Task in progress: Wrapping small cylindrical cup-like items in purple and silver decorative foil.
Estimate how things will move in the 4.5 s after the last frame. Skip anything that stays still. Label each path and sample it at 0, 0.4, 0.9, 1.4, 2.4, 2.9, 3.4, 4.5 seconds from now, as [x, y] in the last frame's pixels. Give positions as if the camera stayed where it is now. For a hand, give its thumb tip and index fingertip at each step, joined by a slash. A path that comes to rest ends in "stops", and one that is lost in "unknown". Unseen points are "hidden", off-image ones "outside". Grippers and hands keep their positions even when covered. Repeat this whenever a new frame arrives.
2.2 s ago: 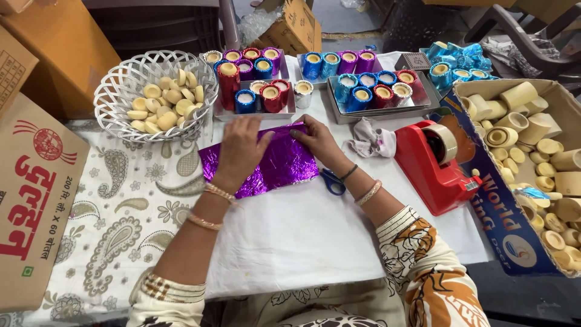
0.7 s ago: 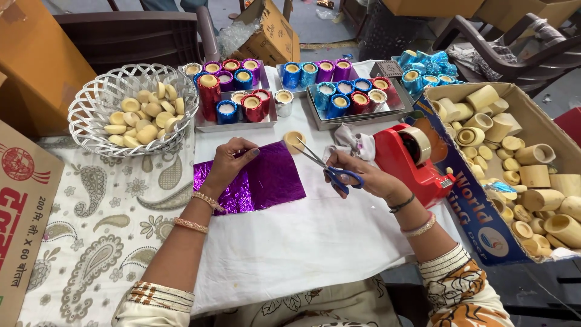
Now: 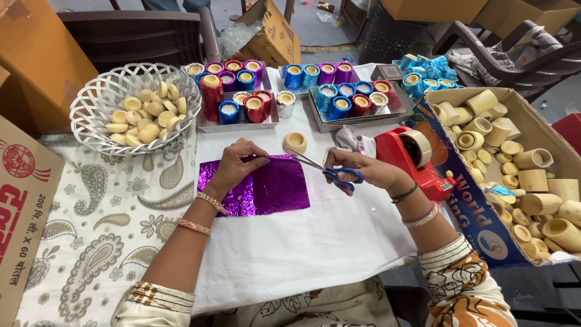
blue-handled scissors: [329, 171] [328, 168] [334, 165] [333, 166] [322, 166] [314, 168] [307, 168] [309, 168]
purple and silver foil sheet: [258, 186] [258, 189] [261, 190] [262, 192] [262, 192] [264, 194] [266, 194] [274, 193]
left hand: [268, 162]/[268, 157] [277, 168]/[273, 163] [278, 170]/[276, 164] [281, 174]/[279, 168] [284, 174]/[281, 168] [284, 174]/[282, 168] [285, 175]/[283, 169] [275, 174]/[270, 167]
right hand: [338, 177]/[329, 174] [337, 175]/[329, 172] [345, 171]/[336, 167] [346, 176]/[337, 169] [331, 177]/[328, 172] [320, 177]/[322, 173] [315, 179]/[316, 174] [316, 176]/[314, 172]

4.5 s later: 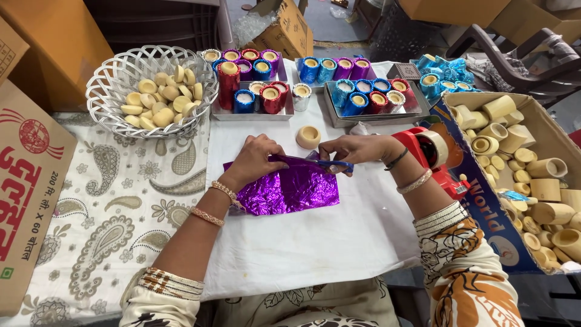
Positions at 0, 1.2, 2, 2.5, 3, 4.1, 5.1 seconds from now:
purple and silver foil sheet: [283, 186] [289, 184] [293, 185] [295, 183] [299, 186] [307, 181] [308, 186]
left hand: [285, 168]/[281, 160] [279, 167]/[275, 155] [280, 164]/[276, 155] [281, 161]/[279, 152] [286, 164]/[284, 156] [277, 155]/[276, 124] [281, 155]/[277, 119]
right hand: [328, 172]/[326, 168] [332, 170]/[331, 166] [328, 172]/[324, 166] [326, 168]/[323, 163] [322, 170]/[317, 164] [324, 168]/[319, 161] [319, 166]/[315, 159]

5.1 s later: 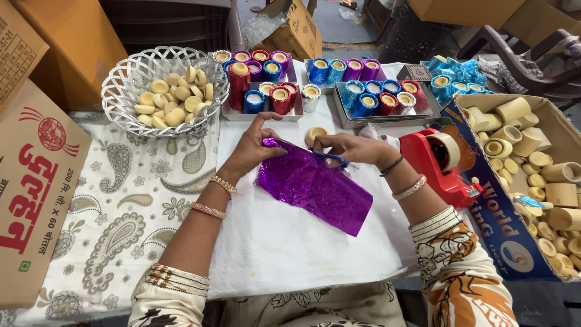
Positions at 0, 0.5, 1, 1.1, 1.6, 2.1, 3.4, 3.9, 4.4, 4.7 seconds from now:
blue-handled scissors: [322, 156] [322, 156] [319, 155] [318, 155] [318, 156] [360, 146] [393, 191] stops
purple and silver foil sheet: [313, 186] [310, 182] [313, 183] [314, 183] [318, 185] [306, 170] [279, 170] [277, 162] [269, 160] [270, 157]
left hand: [287, 155]/[282, 120] [287, 153]/[281, 115] [291, 155]/[286, 116] [291, 156]/[287, 116] [295, 160]/[289, 114] [276, 147]/[278, 120] [255, 141]/[254, 118] [238, 148]/[239, 114] [233, 155]/[224, 125] [226, 150]/[219, 126]
right hand: [325, 166]/[320, 160] [325, 167]/[321, 159] [323, 168]/[319, 161] [322, 167]/[319, 160] [325, 170]/[317, 159] [358, 159]/[352, 138] [284, 148]/[287, 138] [287, 143]/[293, 138] [289, 139]/[292, 136] [291, 138]/[294, 136]

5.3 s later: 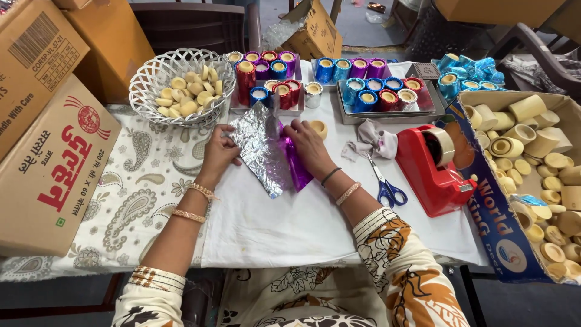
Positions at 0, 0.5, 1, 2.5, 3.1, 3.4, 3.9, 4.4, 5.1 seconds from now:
small wooden cup: [318, 130] [318, 130] [318, 130] [318, 130] [318, 130] [318, 129] [318, 127] [328, 111] [294, 145]
purple and silver foil sheet: [271, 149] [274, 158] [281, 182] [277, 153] [277, 153] [277, 153] [283, 150] [297, 168] [291, 143]
purple and silver foil sheet: hidden hidden [256, 136] [192, 145] [184, 139] [185, 134] stops
left hand: [241, 150]/[235, 130] [259, 149]/[237, 120] [238, 136]/[224, 124] [170, 138]/[178, 133] [158, 132]/[162, 123] [163, 138]/[162, 134] [290, 174]/[286, 147] [286, 162]/[286, 144] [271, 141]/[268, 124]
right hand: [292, 140]/[286, 130] [277, 145]/[284, 131] [276, 142]/[270, 131] [211, 118]/[207, 107] [213, 112]/[210, 103] [265, 99]/[277, 102] [315, 144]/[318, 124] [319, 125]/[332, 112] [295, 160]/[296, 142]

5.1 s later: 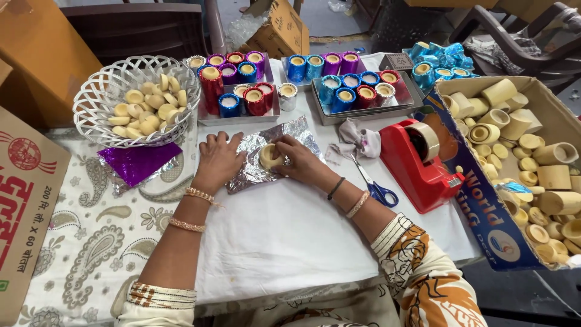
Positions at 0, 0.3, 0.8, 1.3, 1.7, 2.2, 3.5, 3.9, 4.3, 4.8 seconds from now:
small wooden cup: [271, 156] [270, 157] [269, 157] hidden hidden hidden [280, 155] [282, 156] [284, 157] [286, 158]
purple and silver foil sheet: [268, 156] [268, 155] [265, 156] [276, 153] [282, 153] [276, 151] [285, 151] [280, 150] [279, 147] [290, 149]
left hand: [246, 154]/[240, 135] [240, 154]/[235, 131] [231, 154]/[236, 126] [255, 142]/[262, 131] [261, 152]/[262, 136] [266, 176]/[269, 159] [263, 176]/[276, 154] [277, 192]/[276, 158] [277, 173]/[276, 162] [274, 165]/[278, 155]
right hand: [273, 172]/[273, 153] [272, 172]/[269, 147] [274, 169]/[270, 151] [282, 154]/[277, 147] [274, 156]/[278, 150] [275, 155]/[282, 147] [313, 159]/[294, 153] [288, 151]/[289, 142] [285, 150]/[285, 141] [304, 130]/[311, 138]

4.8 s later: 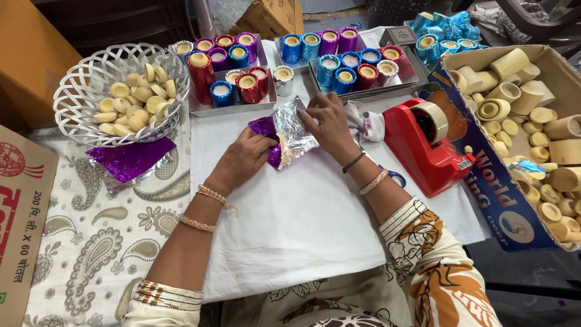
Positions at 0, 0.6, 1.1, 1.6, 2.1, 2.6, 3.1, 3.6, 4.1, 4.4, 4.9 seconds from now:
purple and silver foil sheet: [284, 135] [280, 131] [281, 130] [280, 132] [277, 128] [274, 129] [270, 136] [270, 135] [269, 134] [270, 134] [274, 134]
left hand: [269, 153]/[273, 143] [268, 152]/[268, 145] [275, 164]/[270, 146] [274, 156]/[272, 146] [277, 154]/[273, 147] [276, 156]/[270, 146] [277, 156]/[266, 137] [275, 159]/[275, 149] [271, 154]/[272, 147] stops
right hand: [299, 115]/[307, 123] [283, 170]/[277, 161] [278, 158]/[276, 147] [291, 153]/[287, 134] [282, 148]/[281, 142] [279, 145]/[279, 137] [279, 144]/[280, 139] [279, 145]/[280, 138] [274, 141]/[270, 119] [269, 134]/[269, 115] [284, 128]/[295, 126]

